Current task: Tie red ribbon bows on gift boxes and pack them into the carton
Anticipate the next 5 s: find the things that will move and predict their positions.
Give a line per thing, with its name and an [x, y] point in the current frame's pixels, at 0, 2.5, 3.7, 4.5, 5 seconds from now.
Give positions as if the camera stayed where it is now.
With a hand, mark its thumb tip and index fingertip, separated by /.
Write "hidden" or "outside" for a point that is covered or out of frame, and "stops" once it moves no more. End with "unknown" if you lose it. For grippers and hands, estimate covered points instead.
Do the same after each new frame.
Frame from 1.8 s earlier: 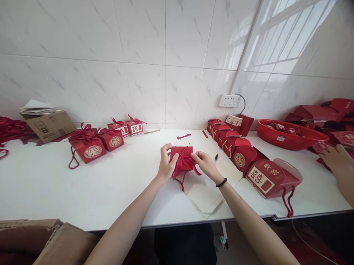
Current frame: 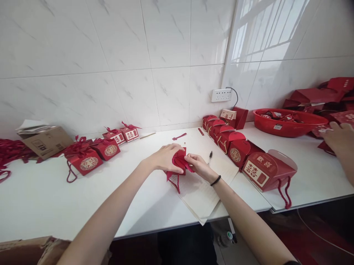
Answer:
clear pen with black cap: [210, 157] hidden hidden [204, 166] [195, 164]

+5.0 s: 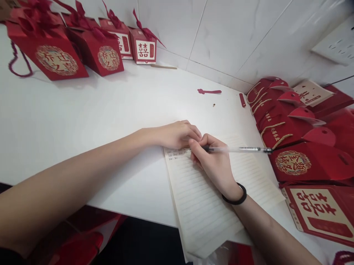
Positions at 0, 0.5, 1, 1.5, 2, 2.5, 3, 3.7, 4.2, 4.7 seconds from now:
clear pen with black cap: [235, 149] [219, 156] [220, 156] [223, 151] [224, 152] [224, 152] [257, 140] [237, 133] stops
medium red gift box with round gold emblem: [100, 50] [100, 50] [100, 50] [100, 50] [100, 50] [100, 50] [100, 50] [98, 57] [105, 62] [122, 69]
left hand: [190, 145]/[195, 152] [176, 148]/[201, 146] [179, 149]/[201, 145] [180, 149]/[200, 150] [180, 148]/[200, 149] [180, 149]/[200, 149] [183, 150]/[201, 145] [90, 60]/[88, 49] [108, 71]/[98, 47] [131, 61]/[89, 28]
right hand: [189, 141]/[200, 154] [183, 150]/[191, 162] [182, 153]/[191, 164] [187, 150]/[196, 162] [189, 150]/[197, 162] [190, 151]/[198, 162] [224, 124]/[226, 142] [219, 123]/[217, 135] stops

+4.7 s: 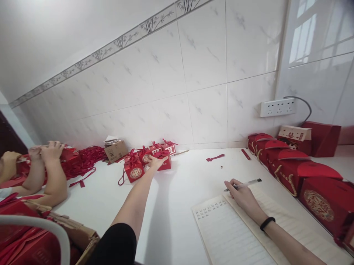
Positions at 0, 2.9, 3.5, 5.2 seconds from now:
clear pen with black cap: [243, 185] [254, 195] [235, 200] [239, 199]
left hand: [167, 159]/[151, 153] [133, 225]/[140, 224] outside unknown
right hand: [225, 181]/[232, 191] [225, 186]/[231, 191] [212, 199]/[224, 211] [218, 198]/[229, 209]

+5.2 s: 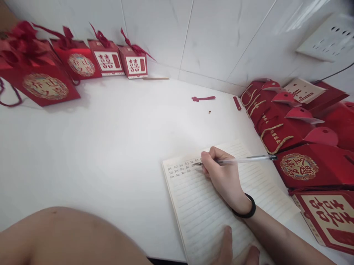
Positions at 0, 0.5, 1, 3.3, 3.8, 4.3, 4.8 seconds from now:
clear pen with black cap: [235, 160] [248, 144] [245, 146] hidden hidden [256, 159] [230, 159]
right hand: [202, 154]/[213, 168] [221, 133]/[225, 146] [218, 138]/[223, 151] unknown

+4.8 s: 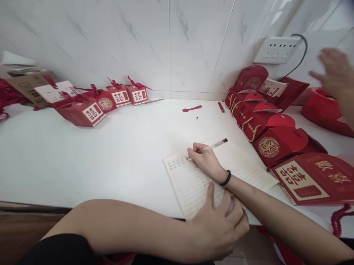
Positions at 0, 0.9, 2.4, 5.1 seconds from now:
clear pen with black cap: [209, 148] [214, 149] [221, 139] [201, 151]
left hand: [242, 235]/[245, 211] [240, 223]/[245, 213] [181, 138]/[190, 135] unknown
right hand: [188, 150]/[196, 157] [192, 153]/[201, 159] [198, 136]/[206, 147] [198, 143]/[204, 154]

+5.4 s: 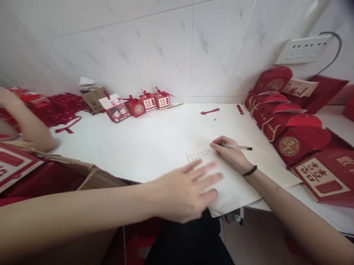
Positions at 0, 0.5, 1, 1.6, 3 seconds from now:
clear pen with black cap: [235, 146] [232, 146] [234, 144] [236, 144] [240, 135]
left hand: [204, 205]/[213, 193] [252, 210]/[257, 201] [248, 205]/[259, 205] [249, 206]/[259, 206] [193, 124]/[198, 115]
right hand: [210, 143]/[213, 145] [208, 143]/[216, 147] [212, 146]/[220, 151] [214, 147]/[222, 151] [219, 132]/[226, 141]

